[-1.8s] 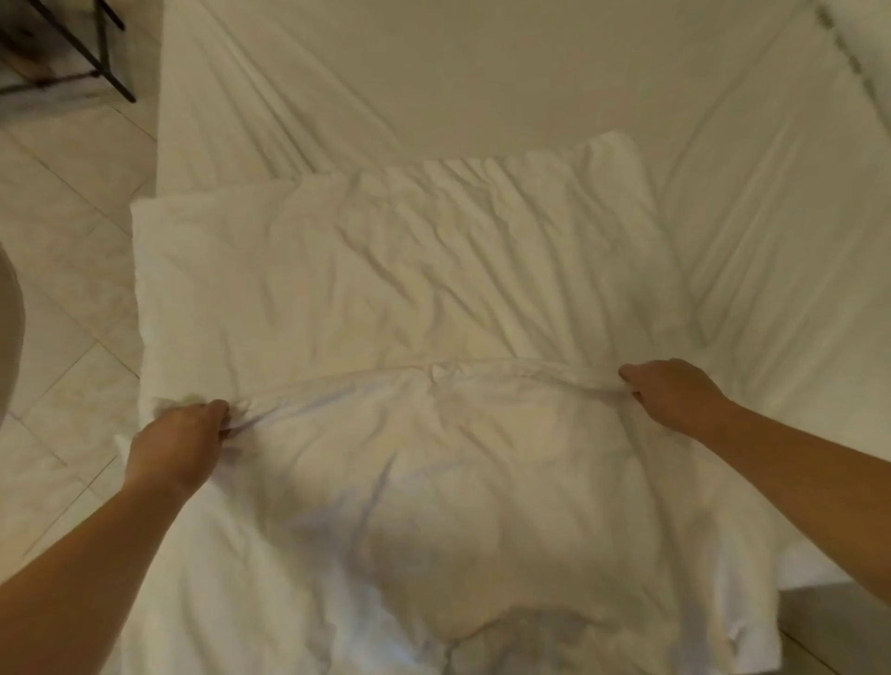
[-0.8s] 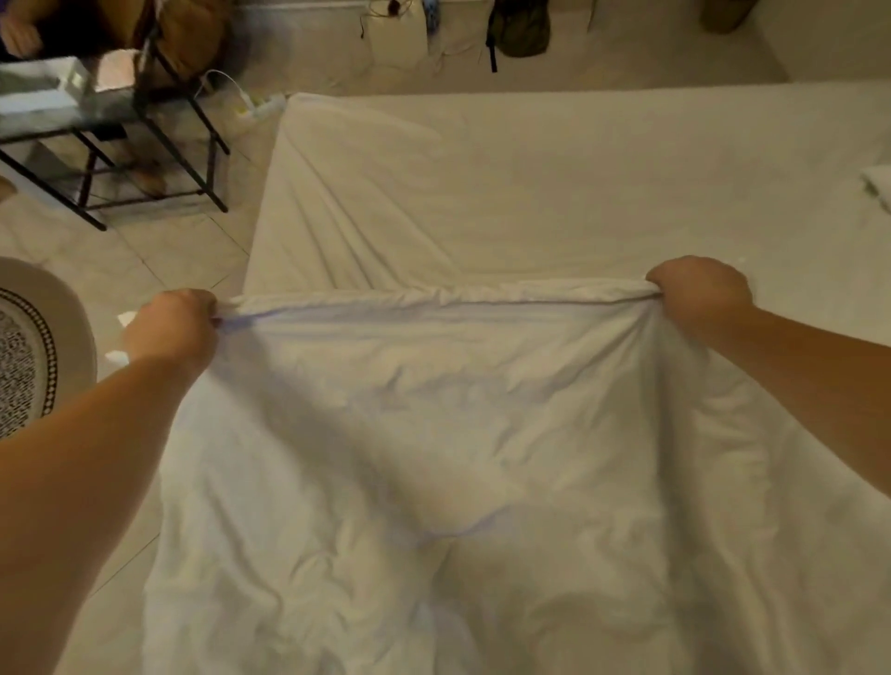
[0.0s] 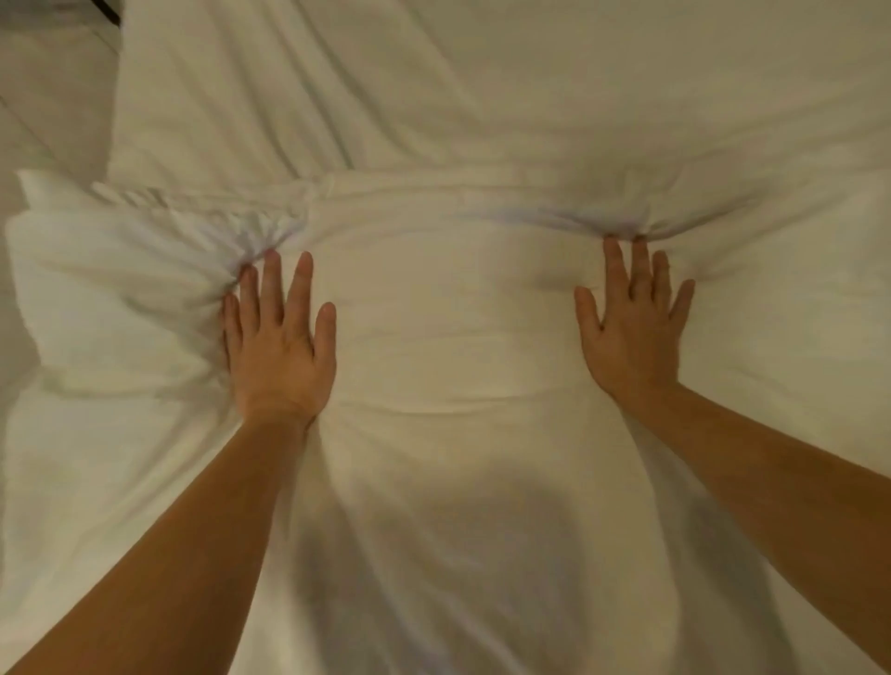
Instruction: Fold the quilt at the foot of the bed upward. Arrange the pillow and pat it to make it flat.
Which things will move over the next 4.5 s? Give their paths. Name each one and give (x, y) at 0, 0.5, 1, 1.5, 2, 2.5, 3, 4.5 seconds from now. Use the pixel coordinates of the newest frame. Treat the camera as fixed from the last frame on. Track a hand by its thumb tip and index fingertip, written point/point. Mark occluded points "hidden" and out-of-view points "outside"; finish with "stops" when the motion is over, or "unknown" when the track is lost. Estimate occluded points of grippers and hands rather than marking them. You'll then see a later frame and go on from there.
white quilt: (459, 431) (455, 423) (505, 467) (505, 467) (505, 467) (505, 467) (464, 471) (464, 496)
left hand: (325, 311)/(299, 262) (323, 304)/(298, 258) (277, 355)/(255, 303) outside outside outside outside/(59, 338) outside
right hand: (586, 293)/(617, 248) (583, 285)/(610, 239) (573, 357)/(602, 291) outside/(427, 634) outside outside outside outside

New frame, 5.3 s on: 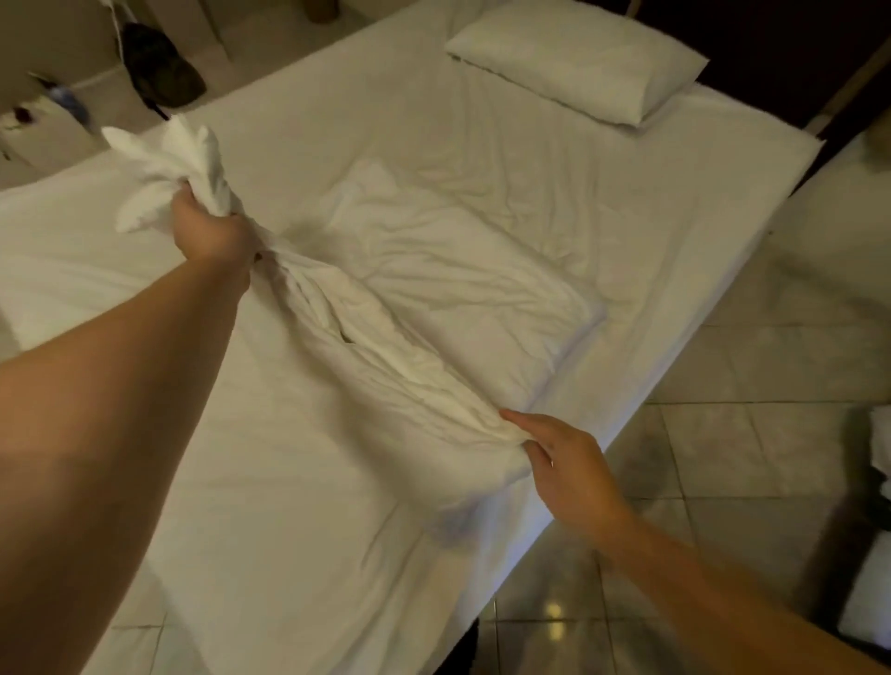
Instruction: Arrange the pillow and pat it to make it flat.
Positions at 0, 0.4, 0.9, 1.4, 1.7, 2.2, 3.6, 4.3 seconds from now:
white quilt: (397, 327) (454, 265) (462, 258) (454, 236) (451, 233) (468, 206) (536, 95) (536, 95)
left hand: (239, 222)/(204, 185) (359, 149)/(340, 125) (442, 150)/(415, 141) (492, 187)/(446, 175) (492, 203)/(441, 187) (511, 209)/(465, 188) (492, 230)/(461, 215) (490, 209)/(461, 209)
right hand: (528, 441)/(501, 414) (590, 306)/(573, 288) (600, 271)/(584, 261) (566, 255)/(557, 250) (558, 263)/(549, 255) (577, 200)/(563, 199) (572, 85)/(557, 59) (581, 90)/(560, 58)

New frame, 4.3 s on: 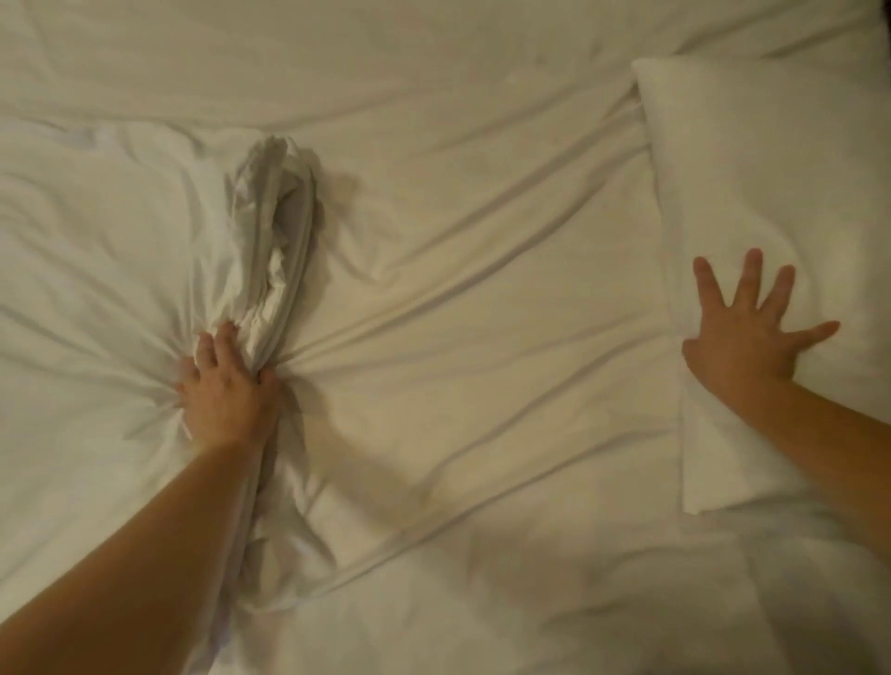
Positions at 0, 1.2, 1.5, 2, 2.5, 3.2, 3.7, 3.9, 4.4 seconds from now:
white quilt: (125, 376) (86, 413) (99, 414) (563, 399) (866, 391) (731, 380) outside outside (750, 616)
white pillow: (787, 285) (820, 314) (823, 316) outside outside outside outside outside outside
left hand: (266, 375)/(228, 334) (271, 389)/(220, 357) (243, 390)/(220, 364) (491, 266)/(484, 234) (742, 334)/(728, 293) (705, 339)/(699, 327) outside outside (812, 351)/(766, 302)
right hand: (690, 344)/(708, 263) (758, 360)/(722, 302) (754, 363)/(724, 304) outside outside outside outside outside outside

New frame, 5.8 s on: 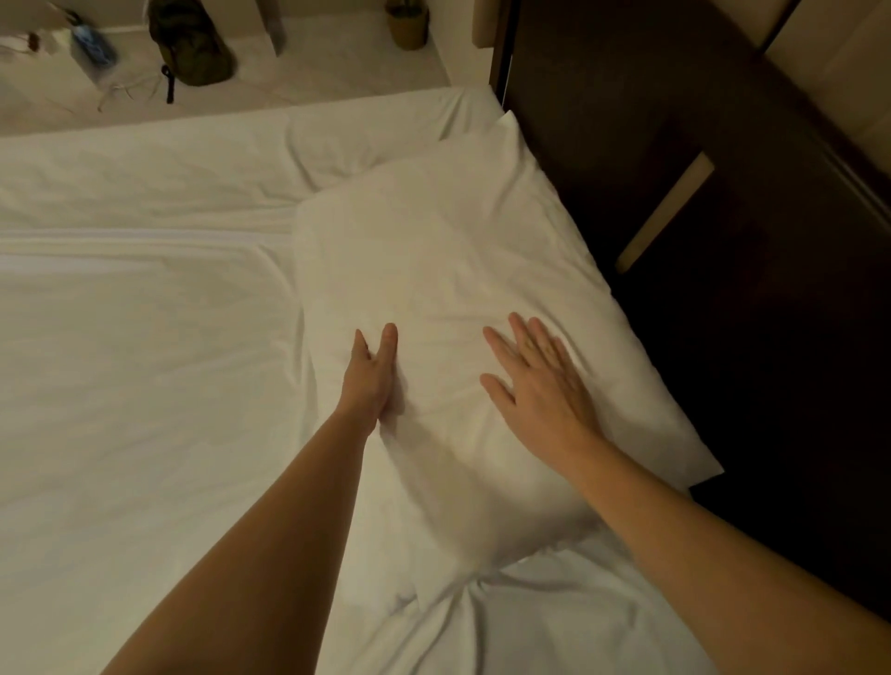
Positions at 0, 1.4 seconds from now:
white pillow: (480, 348) (455, 387)
left hand: (392, 323)/(358, 331) (393, 405)/(346, 368)
right hand: (491, 376)/(495, 329) (515, 405)/(542, 350)

